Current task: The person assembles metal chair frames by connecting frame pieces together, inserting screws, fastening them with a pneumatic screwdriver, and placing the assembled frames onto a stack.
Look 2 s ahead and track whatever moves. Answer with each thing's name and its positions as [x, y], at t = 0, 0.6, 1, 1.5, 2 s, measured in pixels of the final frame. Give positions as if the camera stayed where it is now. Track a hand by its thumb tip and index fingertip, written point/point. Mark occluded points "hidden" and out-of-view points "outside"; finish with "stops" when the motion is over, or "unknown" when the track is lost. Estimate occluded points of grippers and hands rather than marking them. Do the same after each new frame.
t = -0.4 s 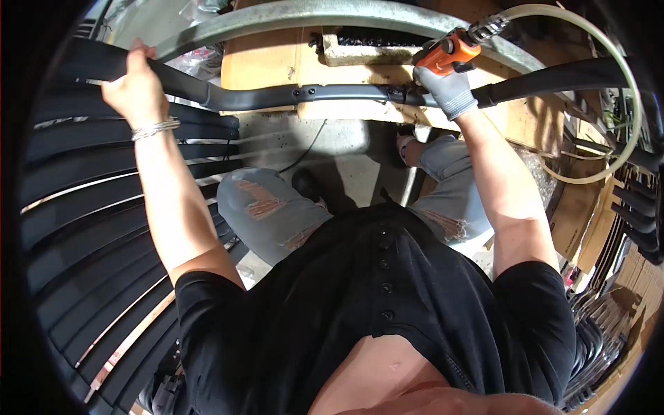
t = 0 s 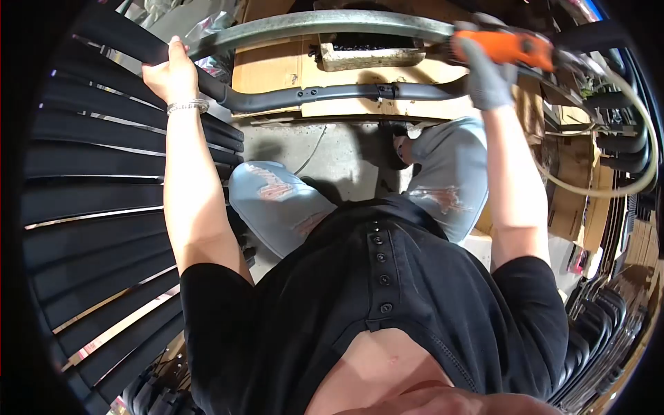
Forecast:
black U-shaped metal chair frame: [344, 91] [345, 68] [352, 106] [321, 368] outside
orange pneumatic screwdriver: [500, 48] [494, 100] [496, 89] hidden hidden
left hand: [177, 40]/[177, 44] [185, 38]/[182, 52] [138, 68]/[130, 74] outside outside
right hand: [463, 47]/[470, 38] [478, 102]/[477, 97] [457, 60]/[454, 54] unknown

